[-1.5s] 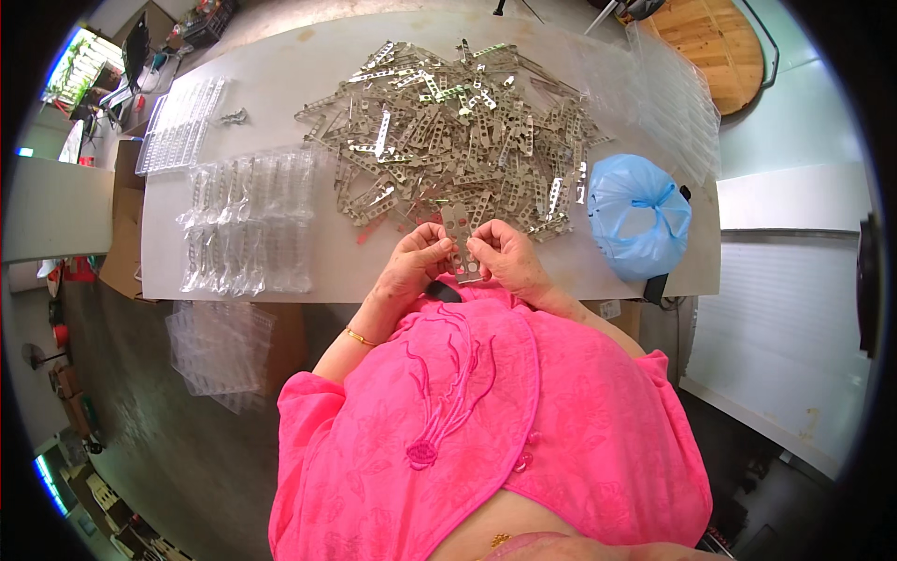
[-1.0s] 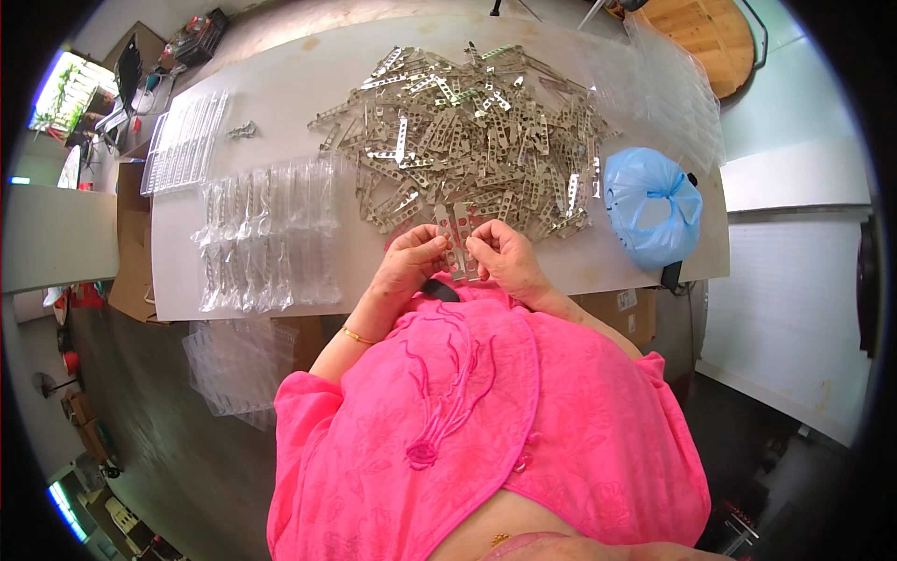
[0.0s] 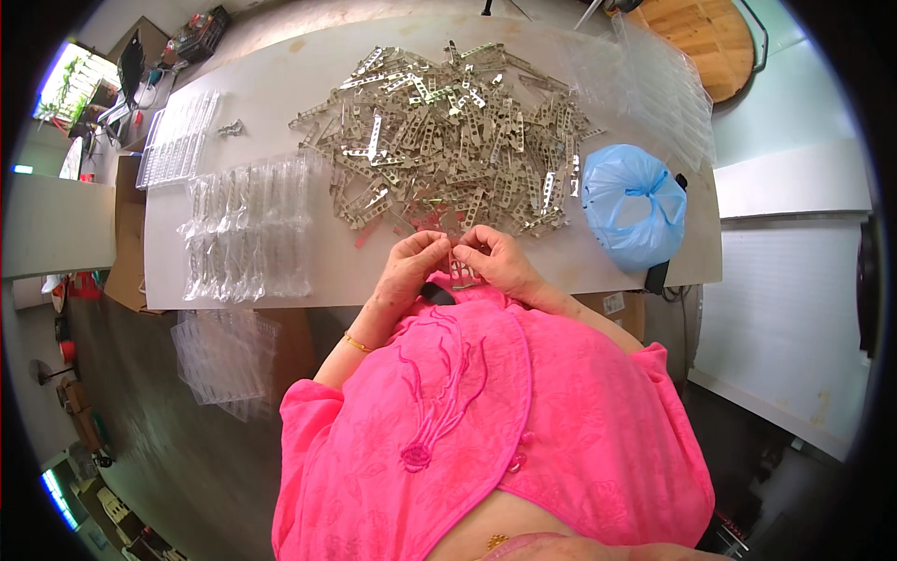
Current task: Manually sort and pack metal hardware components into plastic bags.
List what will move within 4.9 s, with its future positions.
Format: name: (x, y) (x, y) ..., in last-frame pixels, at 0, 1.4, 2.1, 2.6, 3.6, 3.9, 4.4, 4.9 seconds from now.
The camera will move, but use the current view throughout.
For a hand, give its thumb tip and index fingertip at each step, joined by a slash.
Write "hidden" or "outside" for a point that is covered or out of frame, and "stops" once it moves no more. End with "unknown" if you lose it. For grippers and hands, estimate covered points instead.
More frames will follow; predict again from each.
bunch of perforated metal brackets: (457, 259) (422, 246) (459, 248) (449, 250) (414, 246) (439, 242) (456, 241) (420, 241)
left hand: (446, 243)/(450, 240) (411, 242)/(413, 227) (450, 244)/(447, 231) (436, 243)/(431, 236) (404, 236)/(400, 236) (432, 237)/(424, 239) (443, 239)/(436, 234) (403, 233)/(403, 232)
right hand: (460, 251)/(462, 251) (431, 246)/(438, 251) (469, 248)/(476, 251) (460, 247)/(467, 249) (437, 239)/(437, 242) (459, 240)/(458, 243) (475, 240)/(476, 244) (436, 238)/(438, 244)

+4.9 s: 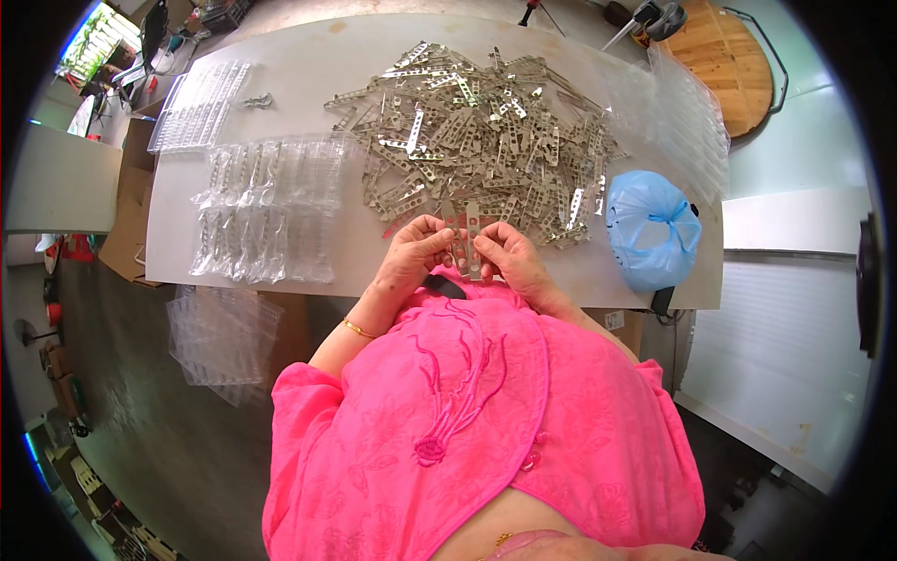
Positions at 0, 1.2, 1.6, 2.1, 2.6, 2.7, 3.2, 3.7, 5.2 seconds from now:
bunch of perforated metal brackets: (464, 240) (491, 268) (505, 262) (484, 230) (484, 241) (490, 237) (503, 247) (491, 250) (509, 253)
left hand: (447, 230)/(446, 229) (493, 247)/(488, 239) (507, 247)/(500, 235) (487, 242)/(493, 241) (480, 252)/(479, 259) (486, 251)/(482, 261) (508, 259)/(505, 263) (496, 248)/(493, 256) (514, 237)/(522, 242)
right hand: (481, 239)/(481, 245) (501, 253)/(505, 258) (518, 236)/(514, 231) (503, 220)/(497, 203) (523, 233)/(523, 216) (565, 229)/(565, 216) (632, 219)/(643, 216) (626, 224)/(628, 221) (654, 200)/(642, 209)

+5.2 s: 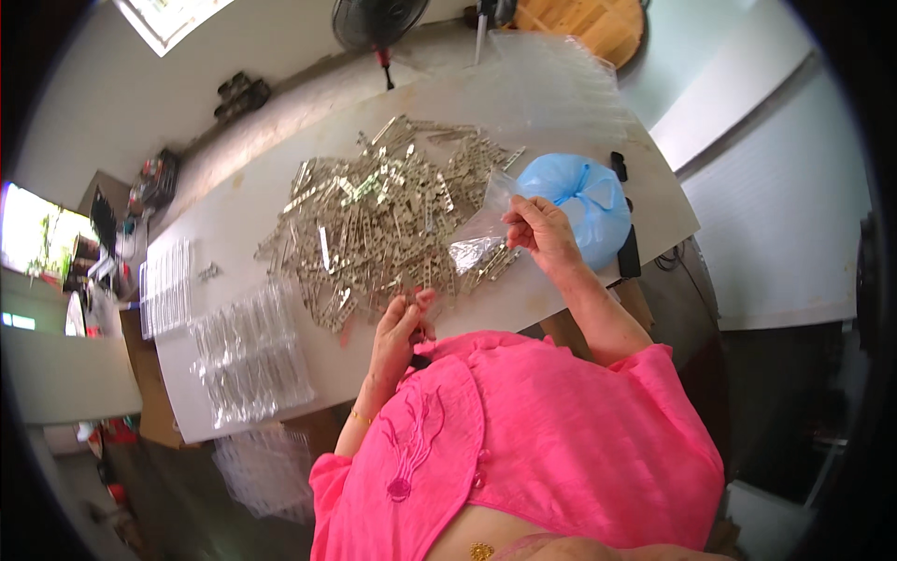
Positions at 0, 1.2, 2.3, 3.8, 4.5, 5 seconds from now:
bunch of perforated metal brackets: (418, 320) hidden hidden hidden hidden (376, 325)
small clear plastic bag: (484, 227) (406, 294) (423, 279) (438, 271) (431, 264) (413, 266)
left hand: (415, 304)/(425, 304) (375, 320)/(387, 322) (392, 303)/(399, 312) (398, 296)/(403, 303) (379, 309)/(387, 316) (371, 333)/(387, 326)
right hand: (523, 196)/(520, 211) (433, 266)/(442, 267) (431, 291)/(440, 287) (453, 264)/(452, 272) (434, 273)/(434, 277) (418, 276)/(418, 277)

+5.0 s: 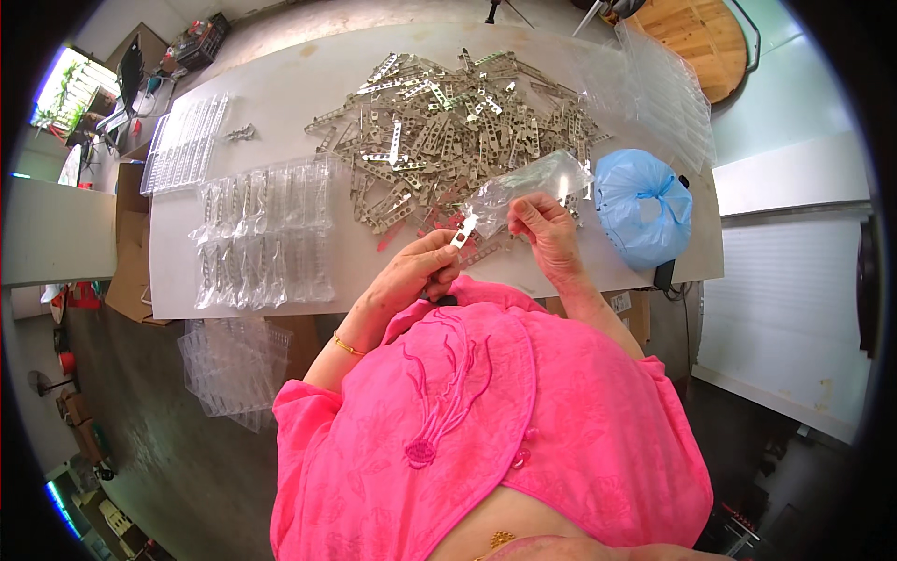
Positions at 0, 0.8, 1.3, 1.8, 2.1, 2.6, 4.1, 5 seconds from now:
bunch of perforated metal brackets: (461, 240) (494, 258) (492, 271) (457, 277) hidden hidden (462, 274) (495, 274)
small clear plastic bag: (521, 194) (532, 224) (525, 234) (485, 239) (477, 251) (501, 252) (487, 252) (521, 253)
left hand: (455, 246)/(470, 245) (499, 265)/(502, 234) (500, 248)/(497, 242) (455, 265)/(457, 263) (454, 268)/(461, 263) (483, 267)/(479, 270) (467, 257)/(468, 256) (493, 251)/(494, 253)
right hand: (523, 206)/(520, 206) (517, 255)/(507, 241) (504, 276)/(491, 264) (473, 270)/(466, 249) (458, 285)/(449, 253) (505, 271)/(494, 245) (516, 228)/(510, 238) (542, 230)/(539, 240)

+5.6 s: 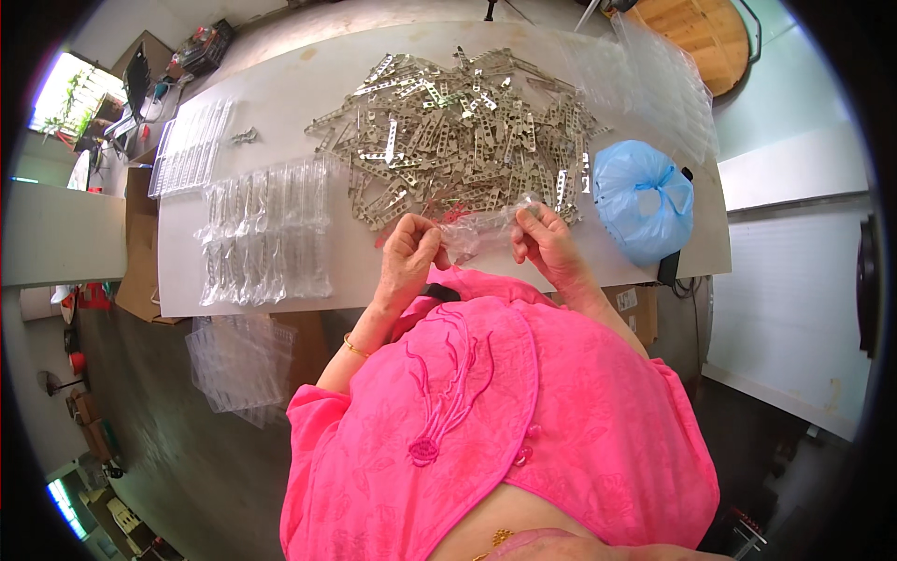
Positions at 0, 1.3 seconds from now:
bunch of perforated metal brackets: (448, 241) (491, 230)
small clear plastic bag: (482, 229) (501, 223)
left hand: (441, 232)/(441, 236) (488, 242)/(483, 228)

